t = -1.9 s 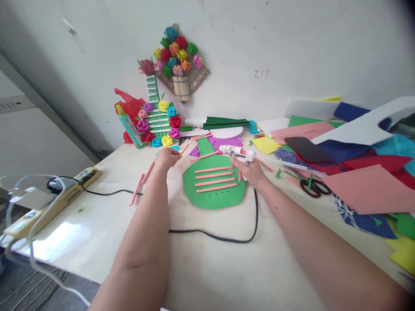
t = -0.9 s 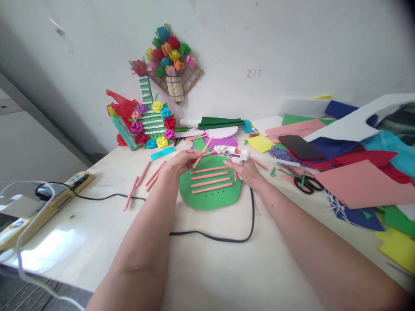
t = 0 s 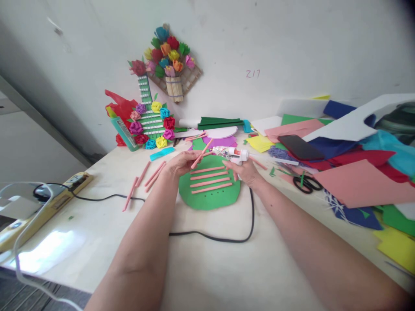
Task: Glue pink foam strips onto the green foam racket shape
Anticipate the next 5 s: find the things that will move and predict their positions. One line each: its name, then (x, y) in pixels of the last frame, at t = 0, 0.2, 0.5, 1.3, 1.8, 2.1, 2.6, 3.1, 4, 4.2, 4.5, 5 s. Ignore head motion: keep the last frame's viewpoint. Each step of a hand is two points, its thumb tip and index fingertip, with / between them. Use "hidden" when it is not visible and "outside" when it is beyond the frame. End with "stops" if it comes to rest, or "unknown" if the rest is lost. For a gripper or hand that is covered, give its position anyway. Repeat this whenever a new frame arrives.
white hot glue gun: (233, 155) (233, 155) (233, 154) (239, 151) (236, 152) (233, 153) (229, 156) stops
right hand: (225, 163)/(228, 165) (225, 163)/(227, 164) (225, 162)/(226, 160) (229, 158)/(235, 163) (227, 159)/(229, 160) (225, 160)/(226, 160) (221, 166)/(225, 168) (218, 168)/(221, 168) (221, 165)/(223, 166) (219, 168)/(222, 169) (217, 171)/(219, 171) (219, 167)/(221, 169)

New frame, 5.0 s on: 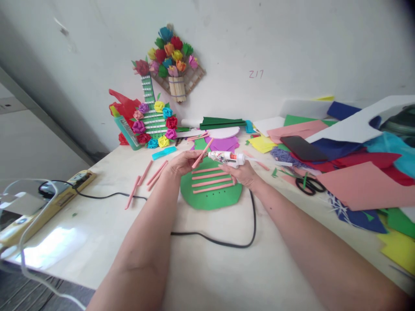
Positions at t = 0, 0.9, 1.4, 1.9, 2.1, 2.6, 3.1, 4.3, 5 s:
white hot glue gun: (229, 158) (223, 162) (223, 162) (223, 162) (222, 163) (223, 162) (223, 162) (228, 158) (250, 149)
right hand: (221, 167)/(223, 169) (216, 174)/(214, 169) (216, 173)/(215, 168) (216, 173)/(214, 168) (215, 175)/(213, 169) (216, 173)/(215, 168) (216, 174)/(215, 169) (219, 167)/(220, 166) (243, 148)/(241, 158)

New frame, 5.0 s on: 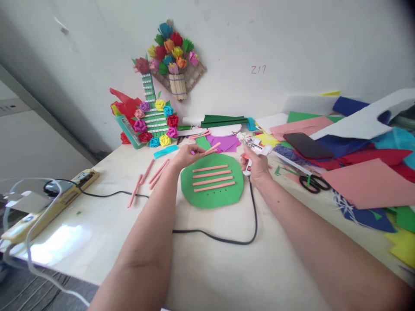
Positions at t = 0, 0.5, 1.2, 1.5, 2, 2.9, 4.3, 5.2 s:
white hot glue gun: (252, 147) (256, 147) (256, 148) (256, 148) (256, 148) (248, 146) (241, 145) (235, 147)
short pink foam strip: (207, 151) (212, 159) (213, 161) (213, 161) (213, 161) (208, 163) stops
left hand: (205, 155)/(205, 155) (206, 161)/(207, 160) (206, 163)/(208, 163) (207, 163)/(208, 163) (207, 163)/(209, 163) (189, 162)/(188, 163) (189, 166)/(189, 166) (191, 166)/(189, 165)
right hand: (245, 146)/(244, 156) (250, 145)/(247, 155) (250, 146)/(247, 155) (249, 146)/(247, 155) (249, 146)/(247, 156) (239, 151)/(240, 153) (231, 151)/(231, 152) (228, 154)/(226, 153)

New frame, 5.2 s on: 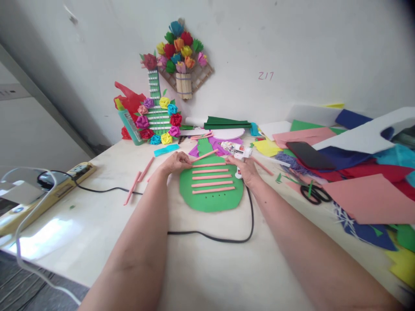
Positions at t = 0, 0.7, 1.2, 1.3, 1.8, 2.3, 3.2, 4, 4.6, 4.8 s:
left hand: (191, 167)/(190, 166) (192, 167)/(190, 166) (192, 167)/(190, 166) (192, 167)/(190, 166) (192, 167)/(190, 166) (190, 155)/(188, 156) (208, 163)/(201, 149) (210, 164)/(202, 149) (190, 150)/(188, 151) (198, 156)/(194, 154)

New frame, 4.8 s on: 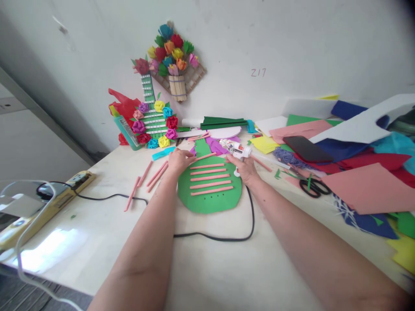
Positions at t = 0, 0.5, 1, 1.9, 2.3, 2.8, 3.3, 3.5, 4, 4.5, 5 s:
white hot glue gun: (237, 149) (238, 149) (246, 148) (252, 140) (248, 141) (247, 141) (246, 141) (246, 141) (245, 144) (240, 148) (238, 148)
pink foam strip: (202, 158) (201, 158) (203, 147) (221, 156) (217, 162) (216, 160) (215, 165) (215, 165) (201, 151) (192, 151) (191, 152)
left hand: (196, 157)/(192, 156) (196, 161)/(193, 160) (197, 155)/(196, 155) (214, 164)/(216, 161) (215, 166)/(216, 166) (215, 166)/(213, 165) (217, 163)/(216, 166) (217, 164)/(217, 166) (201, 152)/(201, 153) (192, 153)/(193, 152) (189, 154)/(191, 153)
right hand: (228, 155)/(228, 156) (229, 155)/(229, 156) (235, 149)/(236, 152) (235, 147)/(241, 145) (230, 150)/(235, 146) (231, 147)/(235, 146) (230, 150)/(235, 146) (230, 150)/(234, 147) (233, 148)/(234, 151) (229, 153)/(230, 158) (228, 154)/(229, 159)

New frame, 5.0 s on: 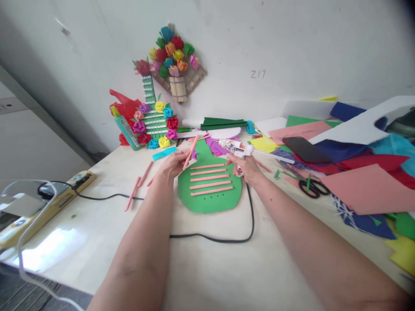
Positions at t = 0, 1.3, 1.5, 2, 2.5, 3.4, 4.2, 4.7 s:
white hot glue gun: (237, 149) (230, 152) (231, 151) (235, 149) (235, 149) (230, 151) (231, 151) (226, 154)
right hand: (228, 155)/(229, 159) (222, 158)/(224, 164) (223, 158)/(224, 162) (226, 155)/(231, 161) (225, 155)/(230, 160) (221, 158)/(226, 164) (222, 157)/(224, 160) (217, 162)/(220, 163)

